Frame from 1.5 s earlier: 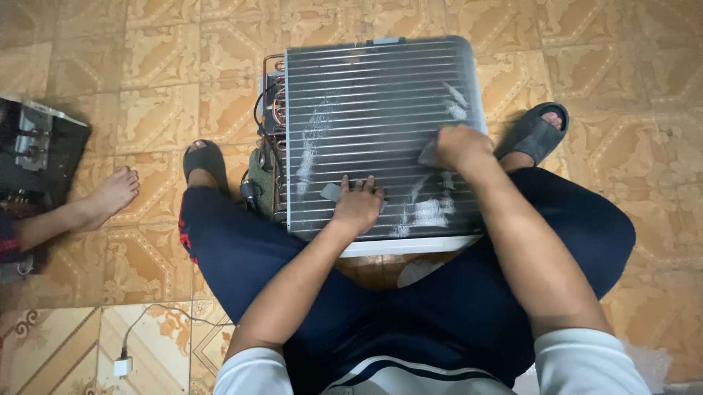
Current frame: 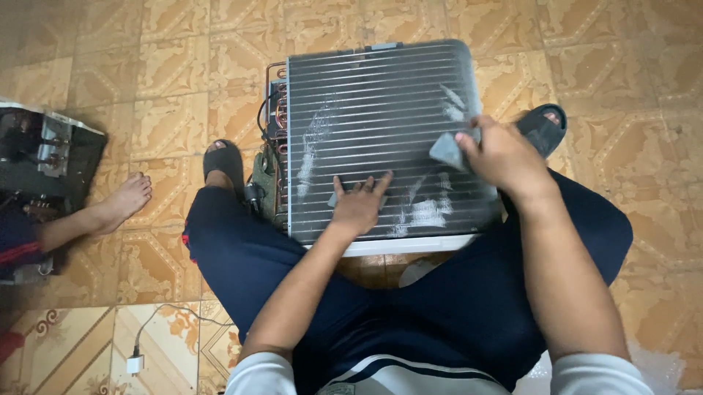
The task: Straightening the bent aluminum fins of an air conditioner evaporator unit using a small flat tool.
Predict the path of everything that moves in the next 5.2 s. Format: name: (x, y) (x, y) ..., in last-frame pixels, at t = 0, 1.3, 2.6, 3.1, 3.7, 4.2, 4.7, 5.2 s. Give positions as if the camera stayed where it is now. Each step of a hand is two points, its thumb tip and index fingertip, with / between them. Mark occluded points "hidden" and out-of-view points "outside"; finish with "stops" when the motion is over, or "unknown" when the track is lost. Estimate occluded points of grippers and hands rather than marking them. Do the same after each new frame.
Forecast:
wide flat metal scraper: (453, 149) (411, 189) (408, 188) (407, 189) (405, 189) (407, 190) (419, 185) (415, 191)
narrow flat metal scraper: (354, 200) (378, 184) (384, 186) stops
left hand: (375, 203)/(390, 178) (388, 179)/(396, 178) (391, 180)/(399, 179) stops
right hand: (462, 137)/(472, 131) (424, 188)/(430, 189) (422, 187)/(427, 189) (420, 190)/(425, 191) (419, 189)/(422, 190) (416, 195)/(416, 192) (420, 180)/(420, 174) (422, 187)/(428, 185)

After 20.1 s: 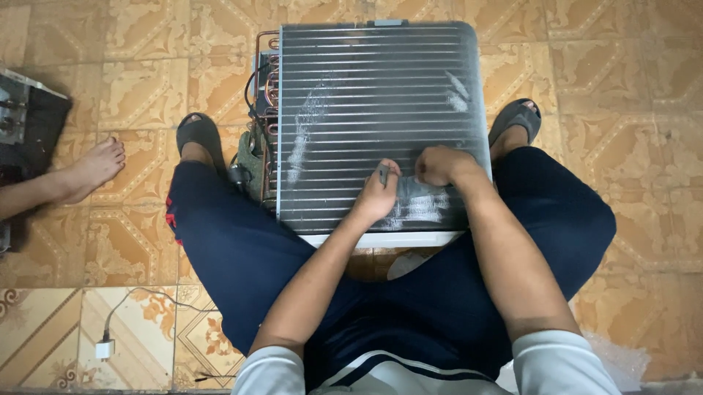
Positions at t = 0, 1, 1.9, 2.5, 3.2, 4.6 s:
wide flat metal scraper: (414, 185) (435, 167) (424, 153) (417, 149) (423, 136) (432, 152)
narrow flat metal scraper: (384, 177) (381, 178) (369, 164) (372, 159) stops
left hand: (393, 173)/(401, 177) (391, 173)/(397, 177) (381, 189)/(388, 173) (388, 178)/(389, 165) (386, 186)/(392, 163) (384, 184)/(389, 164)
right hand: (420, 177)/(423, 180) (438, 159)/(436, 160) (428, 145)/(426, 148) (410, 136)/(431, 142) (417, 132)/(436, 133) (441, 157)/(449, 139)

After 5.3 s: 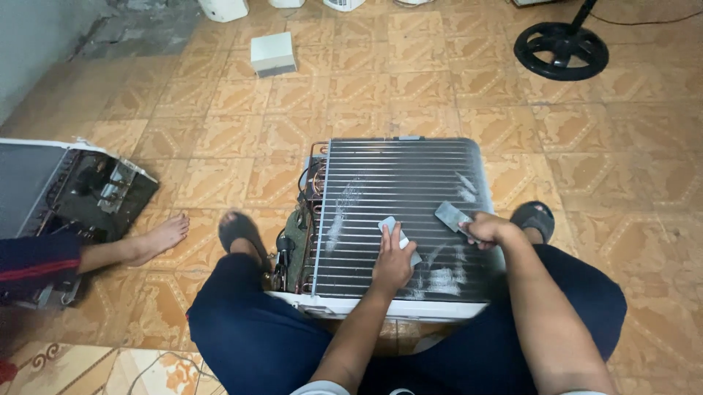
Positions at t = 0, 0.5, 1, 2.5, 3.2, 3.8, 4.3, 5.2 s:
wide flat metal scraper: (457, 221) (488, 208) (482, 205) (461, 256) (446, 265) stops
narrow flat metal scraper: (399, 239) (398, 237) (398, 237) (414, 254) (409, 261) (411, 261) (416, 262) (418, 264)
left hand: (410, 265)/(412, 248) (407, 258)/(411, 245) (407, 257)/(413, 243) (419, 257)/(425, 248) (417, 263)/(422, 254) (420, 264)/(425, 257) (421, 266)/(426, 258) (425, 269)/(429, 261)
right hand: (466, 226)/(470, 222) (504, 209)/(508, 220) (500, 214)/(505, 218) (485, 263)/(488, 263) (460, 270)/(461, 267) (463, 269)/(464, 268) (464, 266)/(466, 268) (452, 275)/(469, 280)

